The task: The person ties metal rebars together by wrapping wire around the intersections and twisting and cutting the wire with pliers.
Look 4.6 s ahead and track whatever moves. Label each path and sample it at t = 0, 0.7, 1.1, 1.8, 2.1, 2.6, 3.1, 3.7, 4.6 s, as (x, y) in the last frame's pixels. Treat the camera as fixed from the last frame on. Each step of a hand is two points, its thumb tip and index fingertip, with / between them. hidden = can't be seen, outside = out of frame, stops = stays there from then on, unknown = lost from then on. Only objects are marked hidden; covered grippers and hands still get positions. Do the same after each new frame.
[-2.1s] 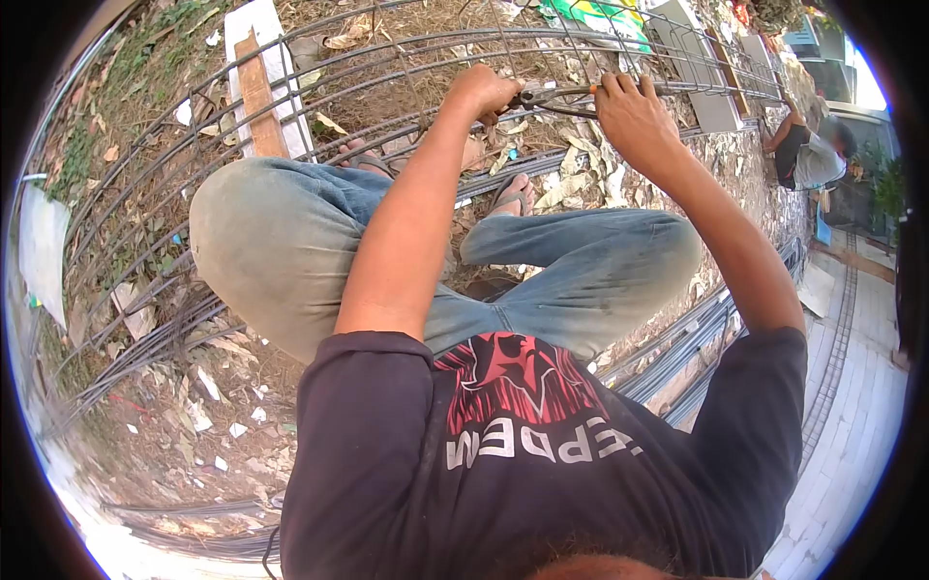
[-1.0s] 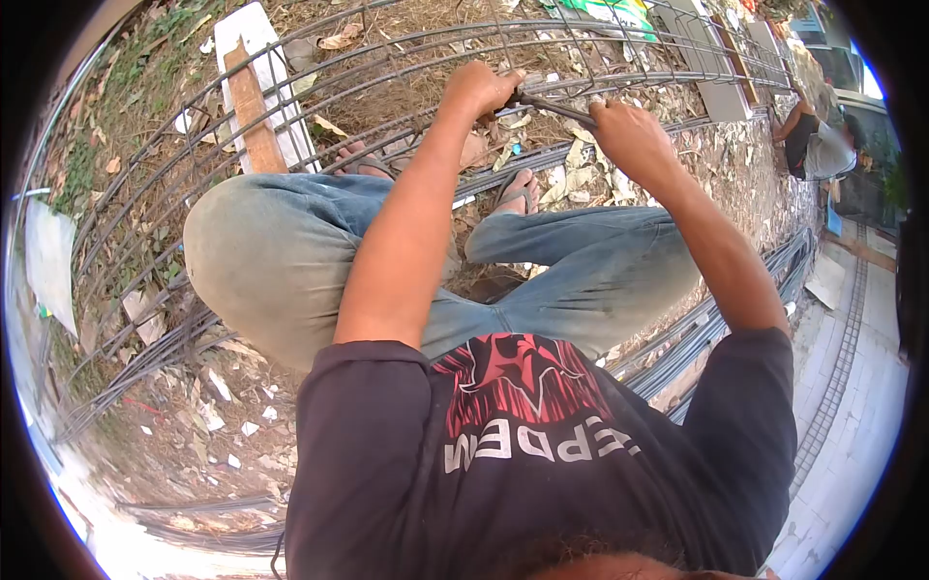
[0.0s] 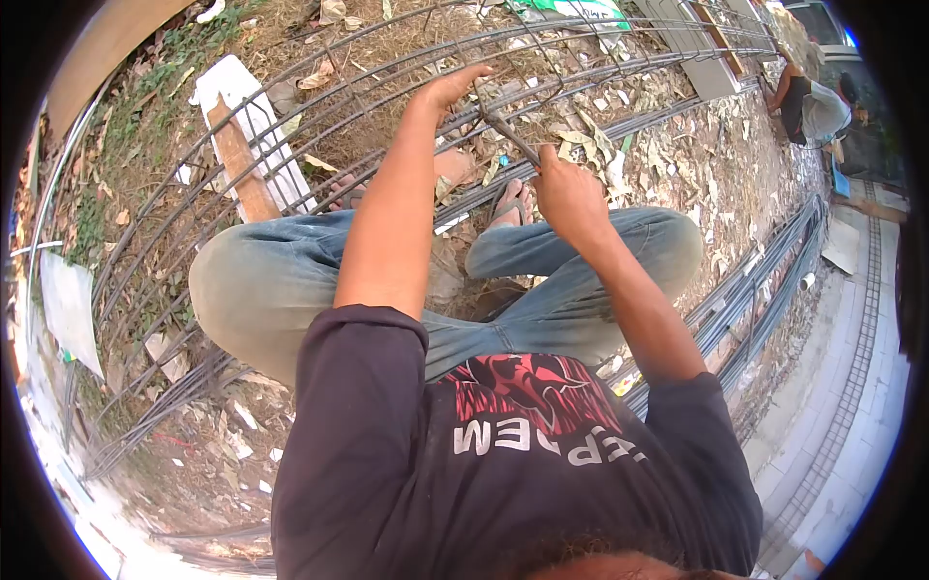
black pliers with orange-banded handles: (525, 149) (538, 164) (543, 148) (538, 159) (550, 116) (547, 145) (535, 136) (543, 120) (532, 157)
left hand: (499, 72)/(475, 70) (482, 72)/(456, 82) (483, 70)/(465, 77) (482, 70)/(468, 73) (478, 72)/(470, 75) (485, 70)/(466, 76) (478, 70)/(470, 77) (480, 68)/(469, 74) (479, 76)/(444, 79)
right hand: (546, 179)/(551, 170) (529, 184)/(539, 170) (540, 171)/(551, 177) (520, 183)/(540, 187) (563, 130)/(562, 99) (543, 174)/(562, 165) (547, 154)/(563, 168) (565, 143)/(572, 114) (551, 158)/(548, 186)

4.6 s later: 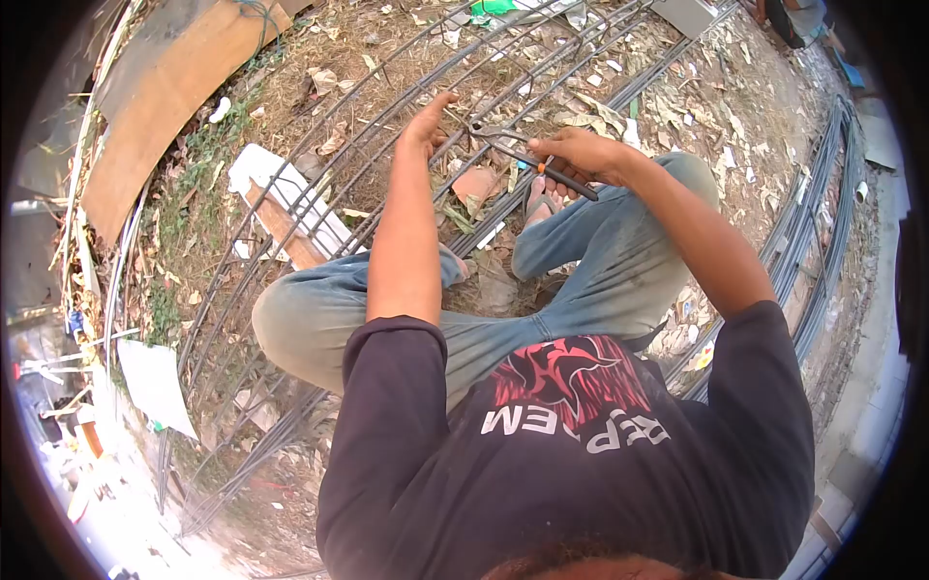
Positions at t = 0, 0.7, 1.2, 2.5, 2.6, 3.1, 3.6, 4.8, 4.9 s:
black pliers with orange-banded handles: (528, 151) (515, 151) (532, 146) (528, 42) (542, 17) (543, 34) (551, 40) stops
left hand: (456, 97)/(435, 109) (456, 96)/(430, 124) (457, 94)/(431, 120) (250, 86)/(276, 85) (267, 90)/(289, 97) (406, 64)/(394, 88) (428, 83)/(409, 96) (256, 3)/outside (290, 12)/(301, 6)
right hand: (530, 145)/(542, 171) (548, 171)/(543, 151) (538, 145)/(534, 160) (540, 62)/(540, 47) (549, 34)/(553, 18) (540, 36)/(545, 46) (458, 149)/(448, 157) (524, 60)/(512, 65) (581, 20)/(561, 20)

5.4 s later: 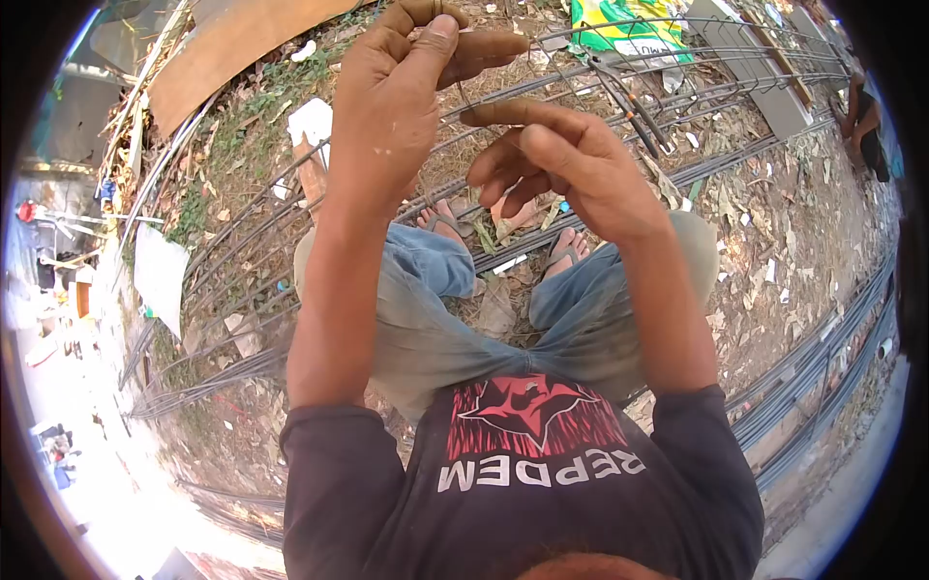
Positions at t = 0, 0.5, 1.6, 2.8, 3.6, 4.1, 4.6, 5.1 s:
thin tie wire strand: (460, 87) (411, 57) (344, 145) (425, 125) (664, 142) (592, 139) stops
left hand: (441, 17)/(465, 25) (255, 79)/(284, 63) (252, 76)/(279, 105) (368, 47)/(360, 69) (550, 124)/(548, 105) (599, 133)/(590, 102) (591, 135)/(579, 104) (592, 127)/(575, 133)
right hand: (521, 129)/(473, 124) (490, 103)/(484, 80) (456, 211)/(426, 200) (498, 175)/(472, 174) (762, 169)/(752, 156) (589, 144)/(593, 139) (583, 145)/(584, 145) (583, 146)/(583, 145)

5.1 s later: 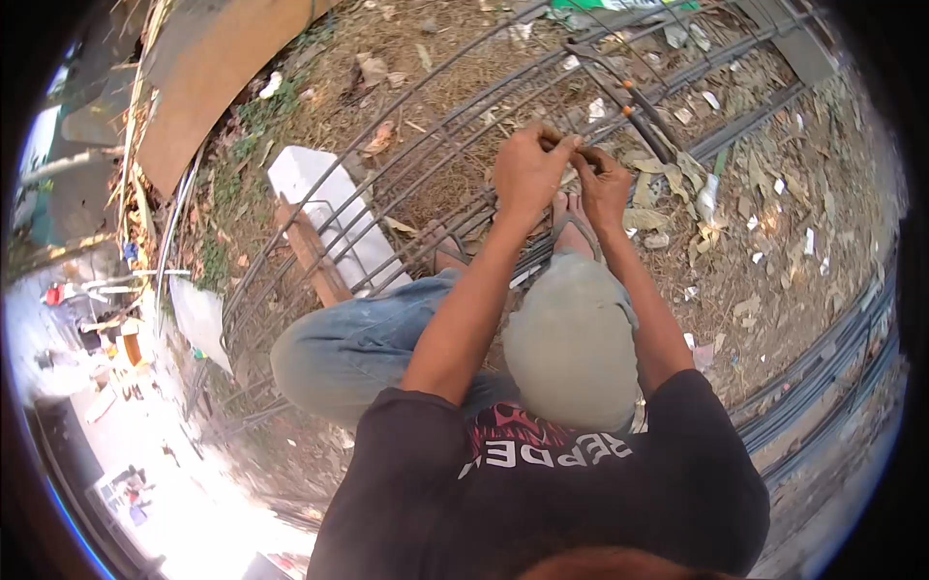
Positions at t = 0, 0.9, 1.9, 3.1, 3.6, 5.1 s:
thin tie wire strand: (578, 144) (601, 175) (577, 144) (565, 119) (568, 128) (589, 139)
right hand: (575, 155)/(576, 150) (638, 222)/(631, 207) (584, 156)/(591, 153) (580, 120)/(581, 113) (582, 127)/(578, 124) (610, 173)/(602, 144)

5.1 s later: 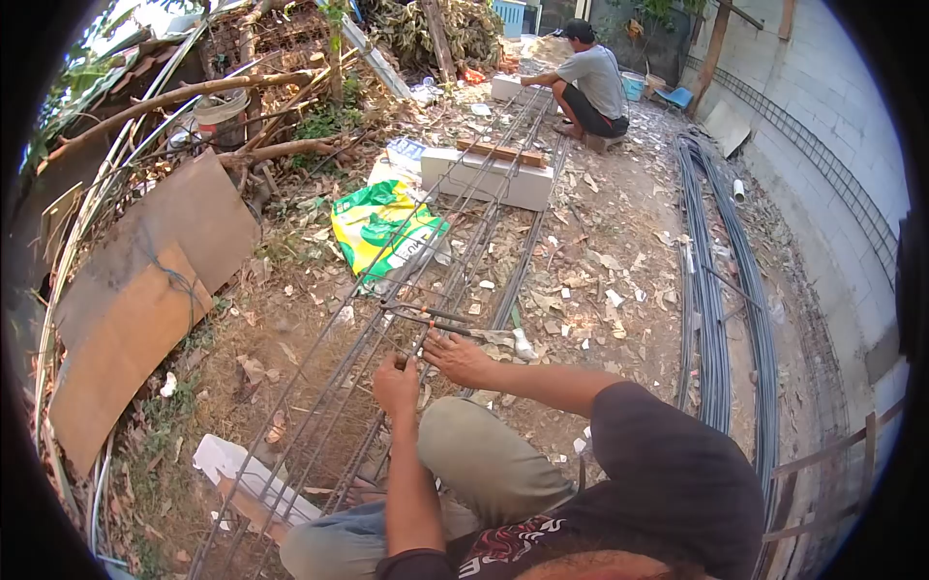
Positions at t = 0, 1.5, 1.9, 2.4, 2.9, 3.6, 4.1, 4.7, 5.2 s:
black pliers with orange-banded handles: (433, 316) (433, 316) (433, 316) (433, 316) (433, 316) (444, 300) (457, 343) (447, 349) (444, 354)
left hand: (411, 360)/(403, 364) (409, 361)/(406, 361) (407, 364)/(406, 364) (394, 349)/(393, 356) (395, 328)/(401, 343) (394, 340)/(388, 348) (394, 333)/(393, 339) stops
right hand: (440, 365)/(426, 351) (418, 361)/(419, 366) (420, 351)/(425, 348) (441, 348)/(435, 357) (440, 372)/(440, 364) (460, 325)/(455, 307) (475, 352)/(471, 344) (467, 348)/(453, 336) (462, 354)/(442, 336)

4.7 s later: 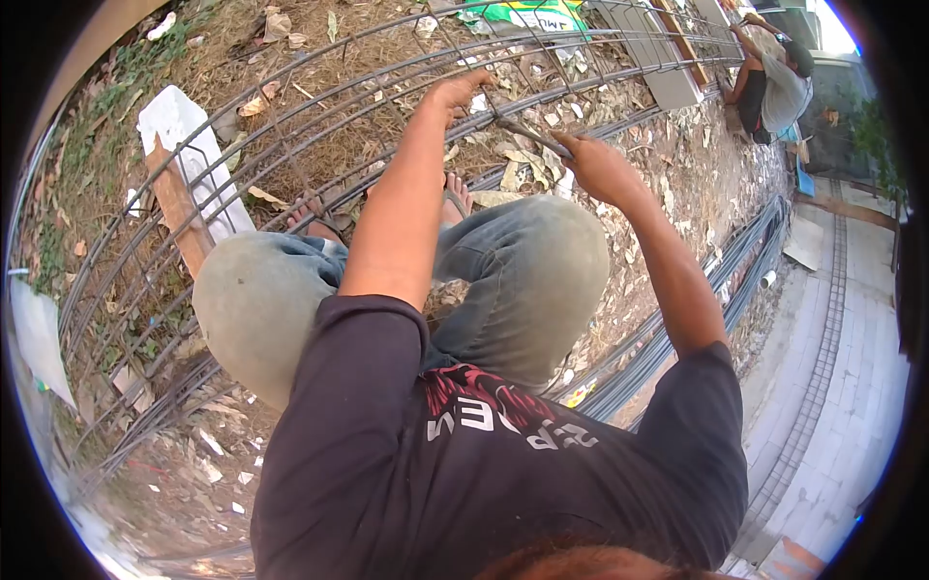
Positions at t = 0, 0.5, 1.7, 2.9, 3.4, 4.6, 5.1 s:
black pliers with orange-banded handles: (546, 141) (551, 146) (547, 145) (541, 155) (553, 156) (537, 133) (586, 90)
thin tie wire strand: (492, 112) (495, 112) (493, 110) (494, 109) hidden (532, 149) outside
left hand: (499, 78)/(478, 84) (499, 79)/(479, 85) (497, 79)/(478, 84) (499, 79)/(480, 83) (494, 82)/(481, 86) (552, 160)/(535, 165) outside
right hand: (566, 158)/(559, 135) (565, 161)/(565, 127) (554, 182)/(567, 161) (564, 154)/(542, 176) (556, 174)/(575, 159) (554, 158)/(549, 147) (599, 103)/(600, 93)

